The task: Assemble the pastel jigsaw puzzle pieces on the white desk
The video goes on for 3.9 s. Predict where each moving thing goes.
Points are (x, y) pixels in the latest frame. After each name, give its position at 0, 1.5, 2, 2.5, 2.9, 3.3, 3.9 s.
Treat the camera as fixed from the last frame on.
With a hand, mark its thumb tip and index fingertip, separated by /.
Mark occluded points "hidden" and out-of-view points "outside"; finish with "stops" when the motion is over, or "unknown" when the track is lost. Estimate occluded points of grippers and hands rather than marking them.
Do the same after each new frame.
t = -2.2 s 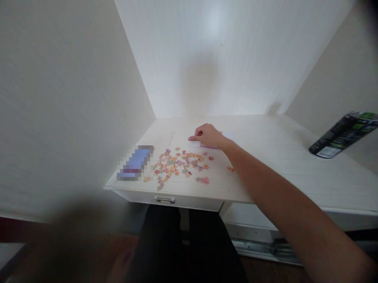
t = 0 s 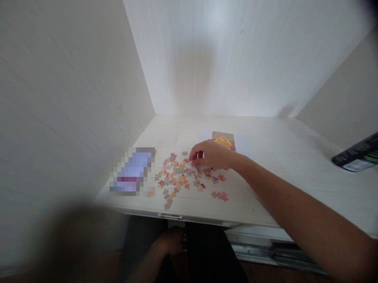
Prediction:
orange-pink jigsaw puzzle piece: (221, 178) (221, 178) (222, 176) (223, 177) (233, 170) (260, 183) (259, 185)
right hand: (195, 162)/(193, 162) (207, 149)/(214, 150) (227, 177)/(219, 172) (227, 181)/(222, 175) (239, 178)/(232, 172) (269, 191)/(263, 187) (264, 191)/(263, 187)

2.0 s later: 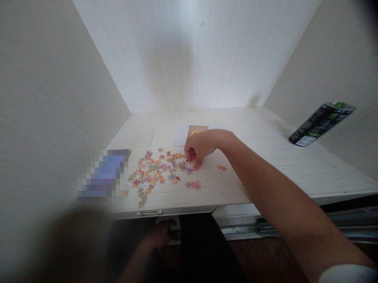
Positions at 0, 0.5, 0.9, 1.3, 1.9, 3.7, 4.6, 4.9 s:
orange-pink jigsaw puzzle piece: (196, 167) (196, 169) (204, 161) (227, 168) (227, 170) (223, 173) stops
left hand: (178, 234)/(177, 227) (177, 233)/(177, 226) (184, 254)/(189, 243) (214, 177)/(218, 175) (222, 168)/(222, 170) (141, 257)/(143, 281) (155, 256)/(158, 271) (157, 253)/(159, 271)
right hand: (200, 168)/(192, 164) (199, 171)/(195, 166) (208, 166)/(203, 162) (233, 174)/(230, 171) (231, 174)/(231, 172) (227, 193)/(222, 183) (181, 169)/(183, 164) (186, 166)/(182, 162)

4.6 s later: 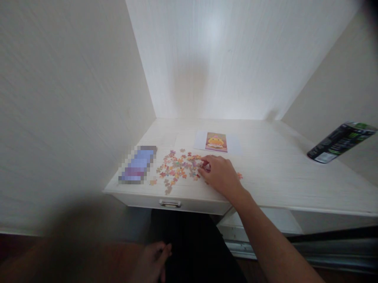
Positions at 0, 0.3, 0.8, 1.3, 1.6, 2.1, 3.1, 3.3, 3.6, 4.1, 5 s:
left hand: (172, 241)/(171, 258) (174, 240)/(172, 259) (181, 234)/(175, 254) (186, 221)/(179, 240) (185, 216)/(179, 235) (186, 216)/(181, 233) (182, 216)/(179, 233) (183, 215)/(179, 234) (181, 217)/(178, 234) (181, 216)/(178, 234) (183, 213)/(177, 232)
right hand: (202, 167)/(203, 163) (207, 165)/(203, 162) (200, 157)/(195, 155) (202, 155)/(200, 156) (202, 152)/(203, 156) (192, 159)/(188, 157) (176, 161)/(171, 163) (175, 164)/(170, 167) (176, 164)/(177, 169) unknown

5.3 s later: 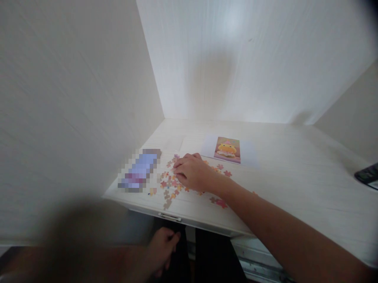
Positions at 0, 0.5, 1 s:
right hand: (179, 174)/(180, 179) (181, 171)/(176, 175) (176, 172)/(173, 174)

